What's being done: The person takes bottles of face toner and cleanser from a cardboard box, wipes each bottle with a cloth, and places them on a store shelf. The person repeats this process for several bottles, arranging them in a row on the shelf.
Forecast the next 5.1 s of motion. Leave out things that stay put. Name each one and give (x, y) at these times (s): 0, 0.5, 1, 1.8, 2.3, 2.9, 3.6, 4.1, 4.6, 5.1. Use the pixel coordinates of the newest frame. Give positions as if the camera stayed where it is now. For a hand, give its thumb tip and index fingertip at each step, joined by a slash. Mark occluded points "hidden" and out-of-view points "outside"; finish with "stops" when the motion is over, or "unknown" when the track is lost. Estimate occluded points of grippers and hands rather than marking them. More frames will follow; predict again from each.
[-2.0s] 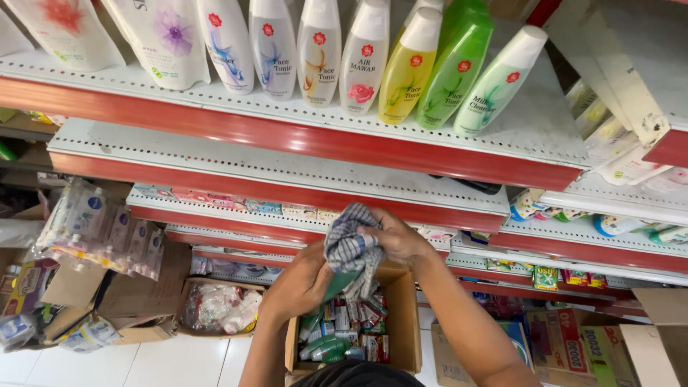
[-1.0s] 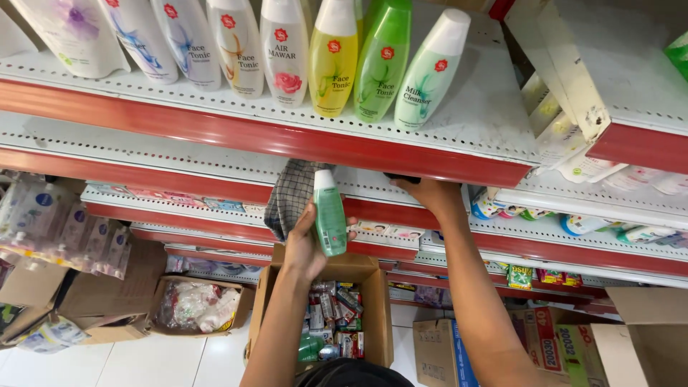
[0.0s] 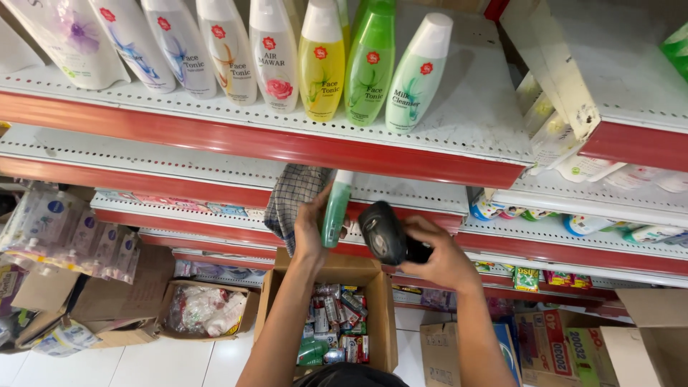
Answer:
black barcode scanner: (387, 234) (402, 189) (426, 178) stops
green bottle with white cap: (337, 209) (365, 214) (410, 214) (447, 88) (443, 89) (444, 86) (456, 77) hidden hidden hidden
left hand: (301, 197)/(334, 181) (381, 235)/(356, 205) (424, 244)/(395, 206) (411, 173)/(398, 140) (413, 170)/(397, 136) (413, 168)/(396, 134) (415, 178)/(402, 135) (276, 325)/(258, 307) (287, 331)/(279, 305) (294, 316)/(297, 310)
right hand: (399, 273)/(390, 238) (390, 192)/(401, 169) (419, 230)/(418, 202) (450, 123)/(469, 90) (440, 128)/(466, 88) (436, 132)/(465, 86) (441, 127)/(478, 77) (339, 322)/(339, 319) (334, 351)/(328, 336) (309, 323)/(316, 313)

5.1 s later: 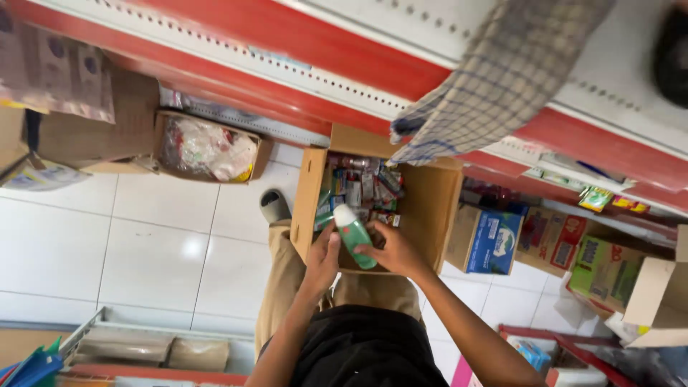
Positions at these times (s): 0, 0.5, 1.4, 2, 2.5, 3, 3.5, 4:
checkered cloth: (500, 81) (391, 96) (426, 289) (376, 233) (380, 255) (417, 245) (408, 272) (391, 225)
green bottle with white cap: (354, 236) (341, 239) (450, 252) (426, 220) (421, 183) (460, 186) (453, 211) (372, 190)
left hand: (336, 235)/(336, 223) (307, 245)/(334, 199) (431, 265)/(448, 199) (349, 214)/(427, 189) (381, 174)/(415, 130) (435, 192)/(465, 152) (403, 185)/(478, 183) (314, 176)/(394, 151)
right hand: (355, 249)/(360, 232) (359, 239)/(362, 226) (427, 323)/(438, 315) (396, 274)/(408, 255) (386, 287)/(395, 260) (450, 282)/(437, 259) (439, 304)/(430, 275) (423, 229)/(415, 228)

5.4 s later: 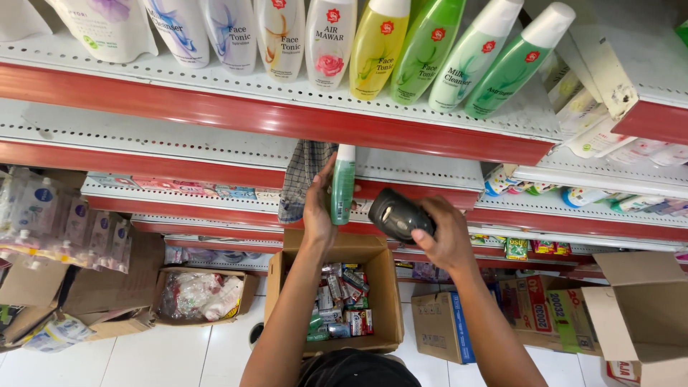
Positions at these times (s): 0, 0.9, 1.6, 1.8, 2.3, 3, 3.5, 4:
black barcode scanner: (400, 216) (427, 164) (436, 161) stops
green bottle with white cap: (343, 185) (389, 208) (552, 160) (571, 116) (573, 97) (567, 76) (556, 63) (537, 59)
left hand: (316, 175)/(336, 154) (388, 218)/(364, 187) (481, 186)/(484, 144) (484, 148)/(503, 98) (486, 134)/(492, 101) (486, 122)/(487, 92) (479, 115)/(485, 102) (477, 116)/(480, 97)
right hand: (416, 230)/(414, 208) (416, 175)/(441, 134) (484, 189)/(516, 163) (497, 148)/(534, 121) (498, 136)/(539, 117) (504, 109)/(513, 54) (495, 100)/(509, 50) (488, 91)/(504, 43)

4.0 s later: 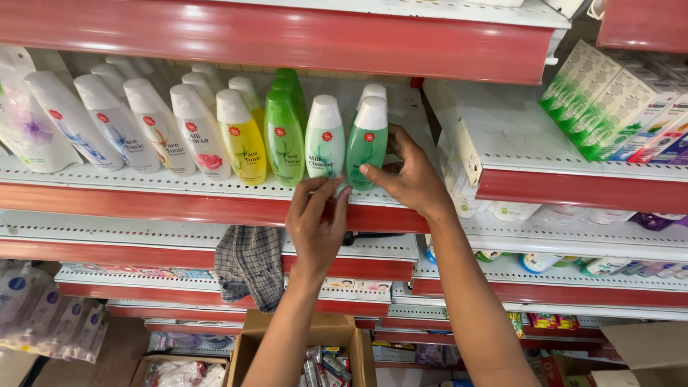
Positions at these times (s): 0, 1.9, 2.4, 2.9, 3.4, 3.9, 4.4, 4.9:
checkered cloth: (249, 263) (249, 263) (249, 263) (249, 263) (228, 271) (243, 304) (276, 277) (345, 305)
green bottle with white cap: (367, 144) hidden hidden (408, 115) stops
green bottle with white cap: hidden hidden hidden (230, 362) (192, 277) (295, 249) (329, 257) (364, 265)
left hand: (347, 192)/(339, 176) (251, 381)/(243, 371) (254, 378)/(243, 367) (213, 356)/(228, 347) (165, 286)/(199, 255) (260, 277)/(297, 258) (295, 292)/(330, 273) (355, 305)/(366, 280)
right hand: (360, 169)/(373, 130) outside outside (254, 365)/(255, 367) (264, 354)/(271, 350) (272, 286)/(280, 269) (318, 276)/(344, 227) (365, 318)/(376, 274)

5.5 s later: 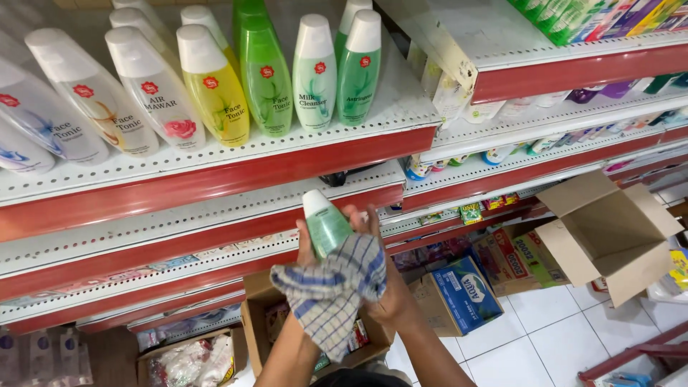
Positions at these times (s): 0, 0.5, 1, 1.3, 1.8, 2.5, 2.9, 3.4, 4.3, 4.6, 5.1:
checkered cloth: (331, 290) (301, 311) (295, 277) (278, 243) (253, 220) stops
black barcode scanner: (344, 176) (344, 176) (344, 176) (344, 176) (344, 182) (352, 256) (341, 260) (338, 177) (344, 167) stops
green bottle with white cap: (328, 228) (290, 236) (250, 274) (235, 289) (240, 261) (288, 219) (291, 219) (285, 226) (372, 178) (453, 75) (396, 33)
left hand: (290, 219)/(344, 210) (269, 225)/(325, 216) (294, 270)/(302, 250) (222, 284)/(241, 264) (233, 254)/(256, 229) (264, 215)/(294, 194) (268, 216)/(297, 195) (315, 236)/(287, 209) (365, 206)/(335, 191) (369, 131)/(357, 114) (346, 141)/(341, 135)
right hand: (352, 284)/(354, 234) (316, 287)/(316, 258) (299, 225)/(300, 215) (266, 172)/(267, 159) (326, 174)/(336, 148) (359, 282)/(367, 248) (345, 292)/(352, 252) (333, 183)/(338, 151) (372, 209)/(374, 182) (401, 123)/(420, 101) (377, 78)/(387, 62)

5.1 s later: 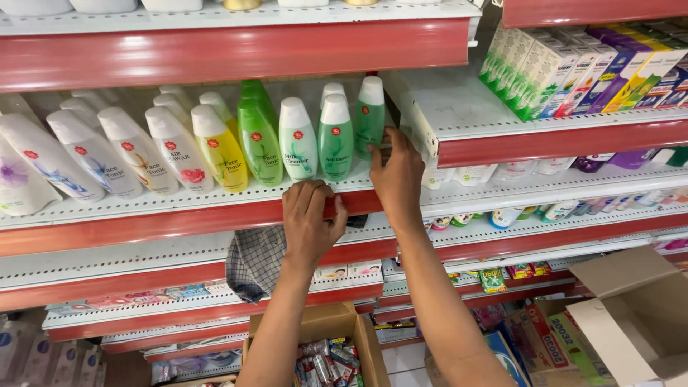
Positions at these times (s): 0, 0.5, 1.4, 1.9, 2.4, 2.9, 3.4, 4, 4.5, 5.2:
checkered cloth: (255, 261) (255, 261) (255, 261) (255, 261) (255, 261) (255, 261) (255, 261) (255, 261) (251, 276) (176, 275)
green bottle with white cap: (370, 116) (345, 88) (323, 78) (323, 78) hidden hidden hidden hidden hidden hidden
green bottle with white cap: hidden hidden hidden hidden hidden hidden (297, 378) outside (217, 344) (260, 315)
left hand: (337, 198)/(331, 192) (337, 198)/(332, 192) (338, 191)/(331, 184) (340, 187)/(334, 181) (302, 280)/(296, 276) (273, 384)/(261, 363) (272, 379)/(261, 357) (272, 385)/(294, 379) (194, 357)/(218, 324) (239, 303)/(259, 280)
right hand: (374, 145)/(384, 132) (364, 138)/(356, 122) (361, 139)/(354, 130) (360, 134)/(350, 124) (376, 213)/(377, 207) outside outside/(292, 374) (294, 378)/(289, 371) (284, 378)/(293, 369) (254, 308)/(254, 280)

